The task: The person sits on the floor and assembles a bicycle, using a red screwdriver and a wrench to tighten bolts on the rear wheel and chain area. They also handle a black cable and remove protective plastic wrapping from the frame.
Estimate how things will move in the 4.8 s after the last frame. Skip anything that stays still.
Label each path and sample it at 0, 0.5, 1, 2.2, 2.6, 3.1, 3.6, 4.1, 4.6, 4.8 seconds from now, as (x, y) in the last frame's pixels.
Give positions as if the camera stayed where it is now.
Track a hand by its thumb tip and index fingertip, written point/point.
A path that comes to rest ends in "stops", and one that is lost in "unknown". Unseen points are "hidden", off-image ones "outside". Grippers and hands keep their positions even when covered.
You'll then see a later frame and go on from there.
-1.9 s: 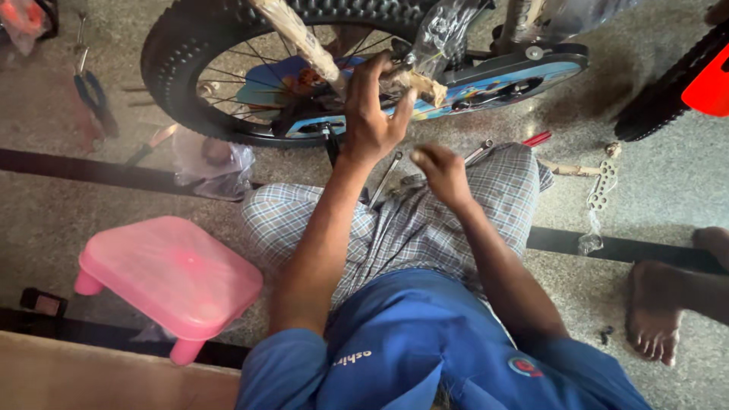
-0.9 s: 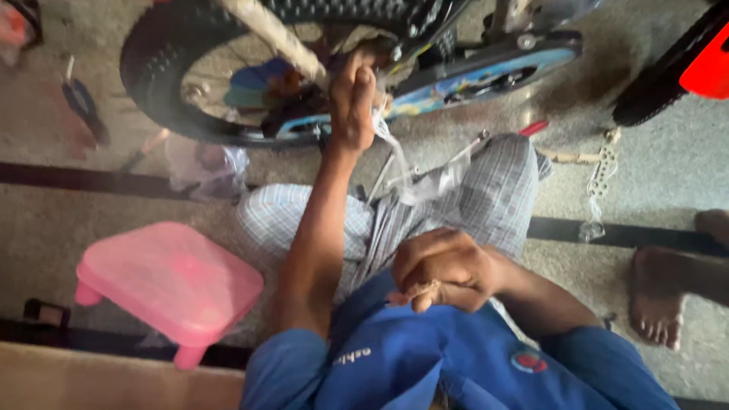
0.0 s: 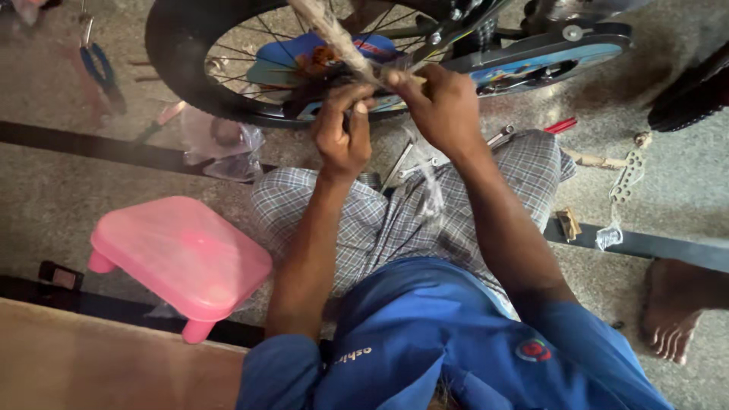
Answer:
red screwdriver: (559, 126) (559, 126) (559, 126) hidden (560, 172) (408, 45) outside (365, 30) (399, 60) (392, 66)
long cardboard wrapping scrap: (393, 80) (375, 126) (573, 220) (564, 259) stops
clear plastic wrapping strip: (428, 182) (435, 207) (540, 278) (560, 259) stops
left hand: (360, 98)/(363, 85) (364, 64)/(380, 41) (359, 58)/(370, 40) (411, 39)/(395, 42) (409, 41)/(397, 42) (398, 36)/(402, 38) (402, 40)/(405, 34) (397, 41)/(398, 40) stops
right hand: (399, 74)/(419, 85) (393, 144)/(403, 153) (598, 238)/(596, 252) (526, 167)/(528, 159) (556, 190)/(572, 177) (478, 153)/(483, 118) (451, 168)/(462, 128) (449, 142)/(455, 108) (440, 115)/(449, 91) (436, 127)/(445, 102)

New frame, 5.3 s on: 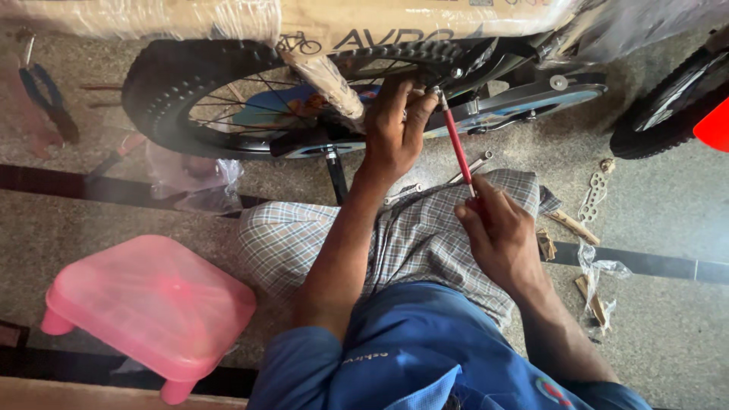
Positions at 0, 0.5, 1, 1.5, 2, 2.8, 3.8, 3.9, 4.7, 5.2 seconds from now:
red screwdriver: (461, 159) (462, 161) (464, 154) (472, 151) (465, 145) (463, 158) hidden hidden hidden (405, 168)
left hand: (430, 95)/(425, 83) (430, 92)/(414, 91) (425, 93)/(415, 82) (429, 96)/(419, 77) (430, 94)/(422, 77) (438, 97)/(427, 83) (451, 123)/(439, 109) (455, 140)/(444, 126) (504, 154)/(489, 135) (490, 82)/(443, 51)
right hand: (461, 208)/(473, 177) (465, 208)/(476, 176) (465, 203)/(477, 169) (469, 198)/(480, 165) (459, 184)/(473, 158) (465, 215)/(474, 197) (434, 200)/(433, 188) (439, 195)/(439, 187) (482, 196)/(480, 189) (544, 85)/(541, 93)

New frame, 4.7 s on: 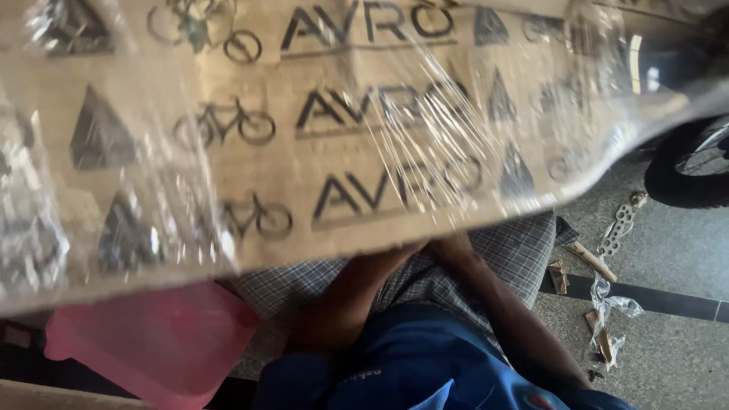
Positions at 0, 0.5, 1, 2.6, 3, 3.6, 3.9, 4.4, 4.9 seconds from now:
translucent plastic bag: (86, 179) (86, 179) (86, 179) (86, 179) (86, 179) (115, 154) (19, 175) (234, 271) (361, 275)
long black cable: hidden hidden hidden hidden hidden hidden hidden (260, 253) (351, 244)
left hand: (431, 203)/(415, 181) (373, 150)/(310, 109) (384, 112)/(369, 93) (301, 152)/(251, 110) (126, 174)/(122, 166) (135, 158)/(118, 144) (38, 202)/(36, 192) (182, 251)/(178, 222) (343, 211)/(349, 212)
right hand: (422, 231)/(423, 223) (435, 164)/(436, 169) (435, 99)/(437, 126) unknown

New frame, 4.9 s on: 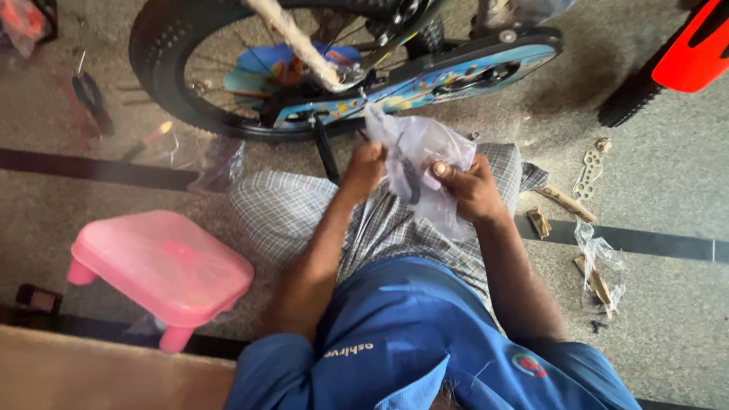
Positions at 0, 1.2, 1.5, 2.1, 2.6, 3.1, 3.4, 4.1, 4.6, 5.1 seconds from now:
translucent plastic bag: (424, 169) (620, 81) (638, 149) (685, 333) stops
long black cable: (404, 171) (337, 130) (367, 132) (407, 141) (416, 156) (410, 137) (425, 139) (424, 150) (407, 131) (415, 145)
left hand: (391, 152)/(396, 153) (324, 114)/(327, 115) (350, 115)/(356, 120) (381, 121)/(403, 128) (396, 123)/(409, 140) (366, 117)/(402, 127) (392, 147)/(415, 135) (384, 155)/(404, 148) (391, 119)/(393, 112) (378, 127)/(403, 127)
right hand: (438, 165)/(430, 159) (670, 138)/(669, 155) (685, 152)/(670, 158) (434, 114)/(442, 100) (458, 111)/(466, 94) (463, 125)/(459, 113) (466, 134)/(461, 103) (459, 135)/(452, 129) (444, 130)/(444, 127) (446, 132)/(447, 134)

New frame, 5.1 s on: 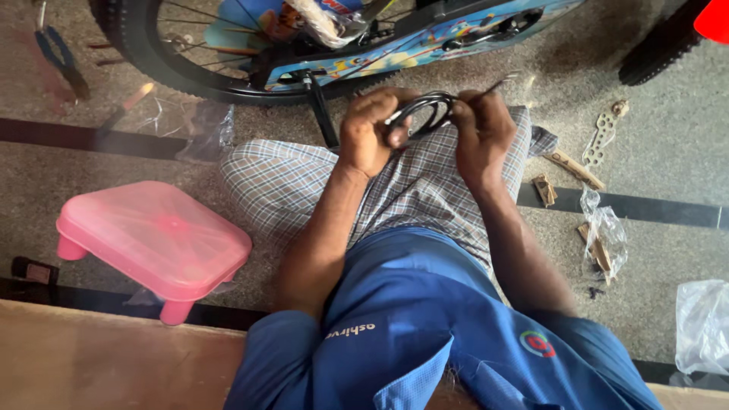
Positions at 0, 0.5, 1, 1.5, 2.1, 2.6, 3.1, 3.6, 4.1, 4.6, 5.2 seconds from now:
long black cable: (423, 116) (460, 121) (464, 125) (440, 149) (439, 159) (443, 156) (464, 148) (427, 117) (392, 89) (351, 104) (348, 108)
short black cable: hidden hidden hidden hidden hidden hidden (573, 112) (568, 145) (510, 96) (475, 137) (464, 149)
left hand: (382, 96)/(409, 96) (453, 150)/(459, 112) (444, 146)/(456, 119) (420, 160)/(420, 149) (427, 163)/(414, 160) (410, 129)/(400, 133) (384, 124)/(362, 117) (304, 126)/(306, 123) (478, 194)/(471, 161) (449, 141)/(445, 128) (448, 143)/(443, 135)
right hand: (456, 102)/(458, 104) (484, 128)/(495, 112) (471, 122)/(474, 95) (453, 150)/(455, 142) (460, 147)/(460, 143) (494, 129)/(490, 139) (650, 109)/(633, 114) (606, 150)/(608, 147) (586, 105)/(579, 111) (537, 111)/(528, 117) (525, 137)/(517, 132)

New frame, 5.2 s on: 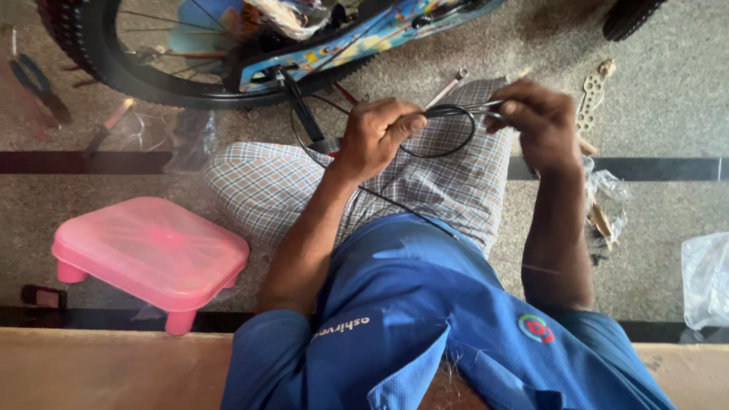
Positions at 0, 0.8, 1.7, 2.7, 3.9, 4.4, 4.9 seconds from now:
long black cable: (317, 98) (316, 97) (315, 104) (316, 114) (317, 167) (329, 156) (346, 155)
short black cable: (442, 129) (445, 115) (457, 63) (435, 112) (651, 63) (624, 172) (624, 172)
left hand: (422, 125)/(418, 117) (437, 102)/(432, 97) (422, 70)/(421, 75) (443, 134)/(445, 139) (434, 203)/(423, 182) (403, 179)/(401, 179) (336, 98)/(335, 98)
right hand: (504, 109)/(496, 105) (538, 75)/(518, 71) (473, 120)/(482, 114) (456, 129)/(467, 129) (633, 116)/(642, 86) (502, 153)/(513, 127) (650, 132)/(631, 150)

